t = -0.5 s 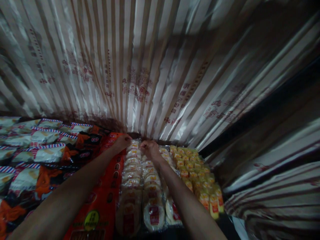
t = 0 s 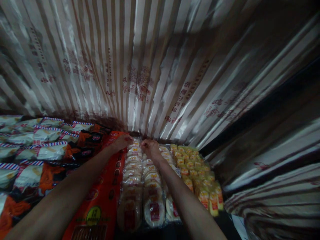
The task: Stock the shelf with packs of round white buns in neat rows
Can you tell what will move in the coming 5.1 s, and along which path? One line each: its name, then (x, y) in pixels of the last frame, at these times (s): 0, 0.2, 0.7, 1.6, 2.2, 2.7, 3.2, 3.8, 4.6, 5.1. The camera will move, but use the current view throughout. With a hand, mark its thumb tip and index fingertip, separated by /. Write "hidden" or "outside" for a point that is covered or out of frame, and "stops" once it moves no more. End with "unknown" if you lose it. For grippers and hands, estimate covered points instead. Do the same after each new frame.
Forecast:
left hand: (133, 142)/(132, 142) (133, 144)/(132, 143) (132, 145)/(134, 141) (130, 144)/(133, 141) (131, 144)/(131, 143) (129, 145)/(131, 146) (128, 144)/(130, 145) (127, 143)/(129, 143) (128, 149)/(128, 150) (128, 149)/(128, 150)
right hand: (141, 145)/(141, 147) (141, 145)/(141, 146) (140, 146)/(139, 142) (143, 147)/(142, 147) (138, 153)/(137, 154) (140, 152)/(138, 153) (138, 152)/(137, 154) (140, 150)/(137, 152) (141, 153)/(139, 152) (138, 159)/(137, 160)

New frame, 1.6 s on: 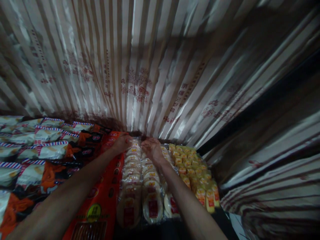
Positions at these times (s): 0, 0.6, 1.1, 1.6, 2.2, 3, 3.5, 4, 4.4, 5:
left hand: (129, 144)/(132, 140) (130, 143)/(130, 143) (128, 144)/(130, 145) (128, 143)/(129, 144) (127, 143)/(129, 143) (128, 148)/(128, 149) (128, 148)/(128, 149) (128, 148)/(127, 149) (127, 148)/(128, 149) (126, 151)/(127, 149)
right hand: (142, 146)/(141, 146) (137, 153)/(136, 153) (139, 152)/(137, 152) (137, 152)/(136, 153) (139, 150)/(136, 151) (140, 152)/(138, 152) (138, 158)/(137, 159) (138, 159)/(138, 160) (141, 155)/(138, 157) (140, 152)/(138, 154)

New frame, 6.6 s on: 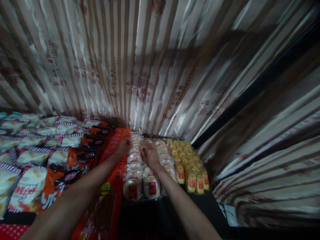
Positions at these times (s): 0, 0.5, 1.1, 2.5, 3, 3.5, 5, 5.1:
left hand: (129, 145)/(130, 144) (129, 148)/(127, 149) (129, 149)/(129, 150) (128, 153)/(128, 150) (129, 153)/(128, 153) (128, 154)/(128, 154) (127, 161)/(127, 162) (128, 161)/(127, 162)
right hand: (142, 151)/(140, 152) (142, 150)/(140, 151) (137, 159)/(135, 159) (139, 155)/(136, 155) (136, 165)/(133, 165) (136, 167)/(134, 168) (137, 167)/(135, 166) (137, 170)/(135, 169)

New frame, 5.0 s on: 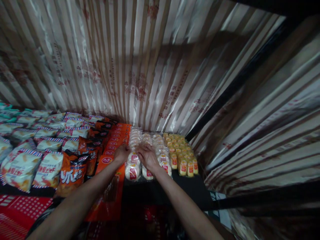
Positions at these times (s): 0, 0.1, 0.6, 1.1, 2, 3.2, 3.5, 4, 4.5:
pack of round white buns: (133, 172) (133, 172) (133, 172) (134, 167) (134, 166) stops
left hand: (129, 150)/(129, 151) (129, 150)/(129, 151) (129, 150)/(129, 151) (129, 150)/(129, 151) (135, 179)/(137, 176) (134, 187)/(137, 178) (134, 187)/(137, 178) (137, 190)/(137, 177) (137, 187)/(138, 173)
right hand: (138, 154)/(136, 153) (137, 156)/(135, 156) (137, 161)/(136, 161) (138, 156)/(137, 157) (139, 157)/(137, 154) (139, 182)/(133, 172) (139, 183)/(134, 172) (139, 183)/(134, 171) (139, 183)/(135, 169)

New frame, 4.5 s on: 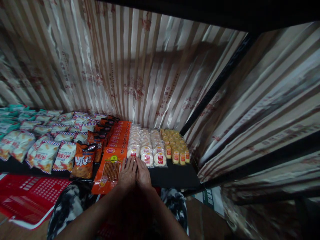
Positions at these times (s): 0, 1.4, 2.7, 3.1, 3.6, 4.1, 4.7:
right hand: (138, 169)/(135, 158) (150, 169)/(146, 160) (138, 166)/(135, 157) stops

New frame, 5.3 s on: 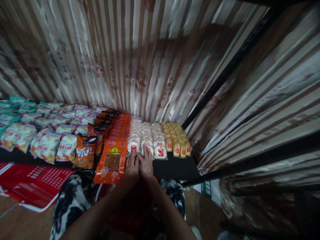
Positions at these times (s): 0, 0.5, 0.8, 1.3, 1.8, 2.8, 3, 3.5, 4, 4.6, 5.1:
left hand: (138, 164)/(139, 155) (138, 165)/(139, 159) (137, 165)/(139, 157) (138, 167)/(139, 159) (138, 167)/(140, 160) (140, 157)/(142, 147) (142, 155)/(144, 145) (140, 153)/(146, 143) (143, 152)/(146, 142) (143, 157)/(142, 146) (140, 156)/(141, 146)
right hand: (140, 159)/(135, 151) (141, 159)/(136, 151) (140, 159)/(135, 151) (146, 160)/(143, 150) (145, 160)/(144, 151) (147, 158)/(144, 149) stops

